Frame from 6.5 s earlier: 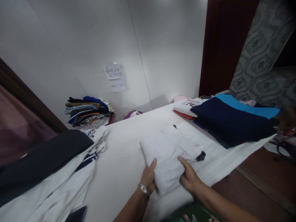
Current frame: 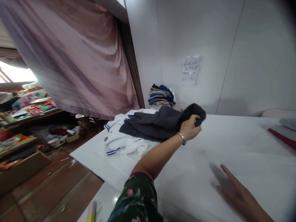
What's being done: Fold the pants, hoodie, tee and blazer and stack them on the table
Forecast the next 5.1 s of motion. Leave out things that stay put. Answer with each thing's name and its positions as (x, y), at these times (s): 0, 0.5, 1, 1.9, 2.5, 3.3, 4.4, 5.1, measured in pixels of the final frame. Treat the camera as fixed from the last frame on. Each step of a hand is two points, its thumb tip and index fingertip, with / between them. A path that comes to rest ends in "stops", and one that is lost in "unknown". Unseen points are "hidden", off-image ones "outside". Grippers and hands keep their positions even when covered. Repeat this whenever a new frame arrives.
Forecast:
dark gray blazer: (161, 123) (196, 144) (248, 170) (255, 168) (237, 164) (233, 161) outside hidden
left hand: (199, 128)/(200, 119) (264, 182)/(269, 172) (225, 166)/(228, 160) (190, 99)/(194, 97) (212, 142)/(205, 132) (227, 134)/(220, 123) (217, 60)/(210, 60) (206, 51)/(198, 48)

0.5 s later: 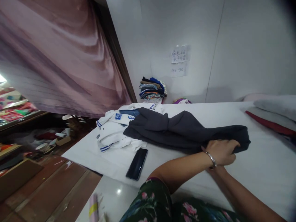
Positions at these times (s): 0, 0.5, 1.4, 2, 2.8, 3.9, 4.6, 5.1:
dark gray blazer: (183, 131) (223, 146) (218, 144) (213, 144) (210, 142) (247, 89) (262, 84) (211, 126)
left hand: (235, 153)/(240, 145) (206, 145)/(209, 140) (176, 89)/(179, 87) (198, 127)/(193, 119) (211, 119)/(206, 110) (194, 48)/(188, 48) (177, 38)/(170, 35) (177, 104)/(173, 102)

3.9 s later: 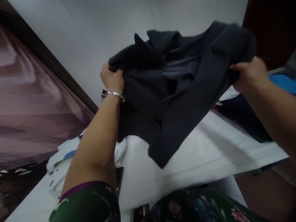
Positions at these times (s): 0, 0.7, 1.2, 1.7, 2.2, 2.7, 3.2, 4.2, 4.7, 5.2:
dark gray blazer: (173, 89) (170, 88) (171, 121) (173, 121) (171, 129) (175, 138) (176, 137) (173, 136) (175, 136) (172, 138)
left hand: (123, 65)/(120, 65) (86, 65)/(81, 62) (140, 111)/(137, 110) (143, 135)/(140, 135) (133, 144)/(132, 143) (134, 160)/(129, 156) (178, 152)/(175, 150) (163, 108)/(162, 109) (169, 124)/(164, 118) (168, 132)/(163, 126)

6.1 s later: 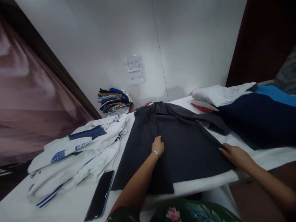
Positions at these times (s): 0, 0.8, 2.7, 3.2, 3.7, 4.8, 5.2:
dark gray blazer: (166, 145) (171, 143) (170, 142) (171, 139) (170, 137) (170, 142) (171, 140)
left hand: (162, 143)/(162, 137) (156, 157)/(157, 154) (164, 112)/(163, 112) (158, 106)/(157, 108) (157, 108)/(156, 112) (169, 123)/(167, 119) (166, 149)/(163, 140)
right hand: (221, 149)/(223, 151) (201, 149)/(199, 141) (181, 118)/(181, 114) (193, 104)/(194, 105) (177, 120)/(178, 116) (175, 124)/(176, 119) (203, 146)/(201, 138)

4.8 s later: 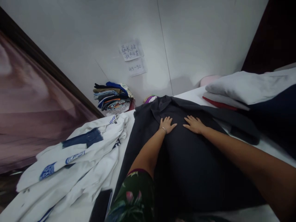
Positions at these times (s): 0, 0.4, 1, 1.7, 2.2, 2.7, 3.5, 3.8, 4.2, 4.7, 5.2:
left hand: (177, 124)/(173, 119) (175, 162)/(170, 148) (182, 192)/(179, 199) outside/(189, 212) (184, 221)/(185, 216) (179, 210)/(174, 209) (170, 207)/(173, 202) (161, 197)/(163, 201) (183, 190)/(185, 193) (197, 186)/(197, 186) (139, 159)/(133, 155)
right hand: (184, 126)/(185, 119) (224, 158)/(220, 145) (179, 169)/(173, 159) (169, 134)/(166, 131) (158, 122)/(159, 123) (161, 113)/(164, 113) (160, 118)/(160, 117) (161, 120)/(161, 118) (163, 113)/(163, 112) (170, 120)/(170, 118) (175, 133)/(179, 121)

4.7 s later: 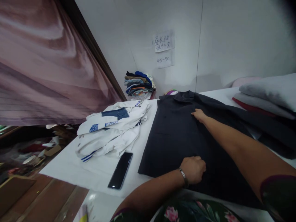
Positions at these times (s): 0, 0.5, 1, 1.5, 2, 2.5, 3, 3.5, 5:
dark gray blazer: (194, 139) (195, 140) (196, 138) (198, 137) (201, 137) (201, 140) (201, 140) (201, 141) (203, 140)
left hand: (206, 171)/(206, 172) (156, 138)/(151, 133) (155, 140)/(151, 140) (155, 152)/(151, 152) (152, 152)/(147, 148) (185, 180)/(185, 179) (181, 172)/(182, 175) (183, 185)/(185, 178) (196, 161)/(194, 158)
right hand: (190, 113)/(190, 111) (193, 125)/(199, 116) (198, 134)/(197, 125) (207, 152)/(203, 141) (209, 161)/(205, 149) (212, 207)/(203, 201) (207, 196)/(198, 188) (220, 197)/(211, 186) (208, 179)/(199, 175)

